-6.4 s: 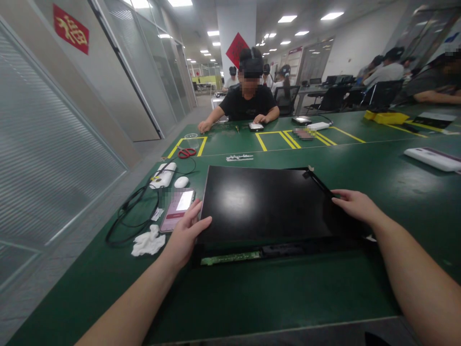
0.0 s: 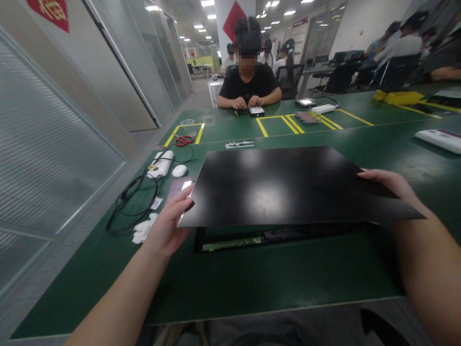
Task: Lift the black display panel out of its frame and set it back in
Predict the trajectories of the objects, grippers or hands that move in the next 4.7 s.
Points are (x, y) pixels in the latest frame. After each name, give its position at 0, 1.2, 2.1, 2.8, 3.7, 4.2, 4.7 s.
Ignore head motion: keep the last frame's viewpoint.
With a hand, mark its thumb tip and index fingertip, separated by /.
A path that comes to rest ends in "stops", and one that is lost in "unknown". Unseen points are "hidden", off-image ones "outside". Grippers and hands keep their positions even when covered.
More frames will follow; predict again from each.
black display panel: (277, 184) (266, 188) (268, 190) stops
left hand: (199, 200)/(204, 183) (204, 203)/(202, 186) (210, 205)/(208, 190) (210, 207)/(208, 193) (214, 209)/(205, 195) stops
right hand: (354, 176)/(345, 172) (346, 177)/(340, 173) (338, 180)/(336, 179) (337, 181)/(336, 183) stops

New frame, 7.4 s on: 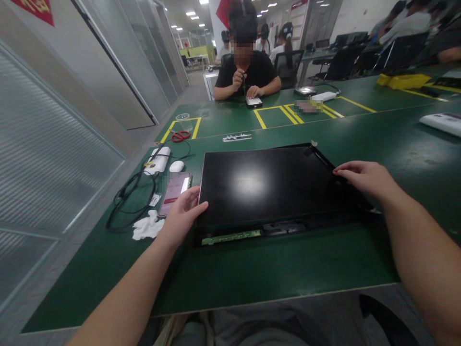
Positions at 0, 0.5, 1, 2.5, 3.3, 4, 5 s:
left hand: (210, 203)/(205, 190) (211, 210)/(208, 198) (211, 210)/(210, 198) (211, 211)/(210, 198) (215, 227)/(216, 201) (212, 231)/(218, 204) (213, 231)/(216, 204)

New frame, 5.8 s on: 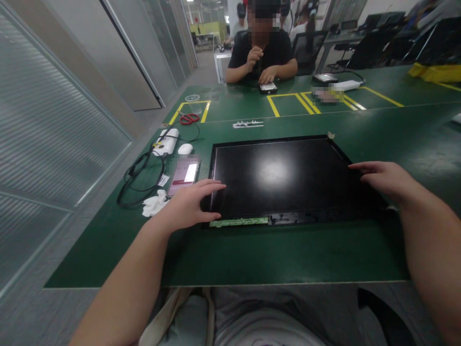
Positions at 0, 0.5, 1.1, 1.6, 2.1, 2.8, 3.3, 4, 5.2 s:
left hand: (219, 215)/(225, 189) (219, 214)/(226, 189) (212, 196)/(220, 184) (209, 196)/(218, 181) (209, 192)/(212, 174) (209, 192)/(215, 178) (209, 193)/(217, 181) (209, 192)/(217, 181) (208, 190)/(216, 172)
right hand: (360, 180)/(347, 170) (360, 180)/(346, 170) (357, 177)/(347, 171) (356, 177)/(346, 170) (356, 178)/(346, 169) (352, 176)/(346, 169) (353, 170)/(347, 167) (353, 170)/(346, 167) (358, 173)/(352, 166)

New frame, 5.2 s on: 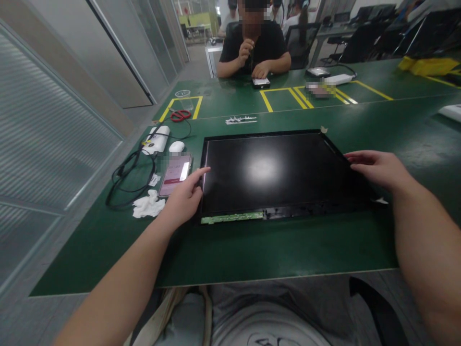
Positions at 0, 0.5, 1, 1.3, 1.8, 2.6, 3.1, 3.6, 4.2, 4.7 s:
black display panel: (274, 170) (276, 169) (274, 166) (273, 166) (273, 166) (273, 162) (272, 164) (272, 160) (278, 148) (297, 145)
left hand: (201, 189)/(209, 170) (203, 186)/(198, 172) (210, 183)/(200, 168) (209, 183)/(207, 169) (209, 178)/(209, 169) (215, 182)/(211, 162) (212, 183)/(209, 164) (213, 184)/(208, 161) (200, 178)/(195, 155) (209, 181)/(208, 159)
right hand: (350, 167)/(343, 160) (348, 167)/(341, 161) (346, 168)/(339, 159) (346, 168)/(337, 160) (346, 168)/(337, 161) (346, 157)/(342, 157) (343, 160)/(338, 158) (344, 159)/(339, 158) (361, 150)/(352, 144) (422, 140)/(411, 128)

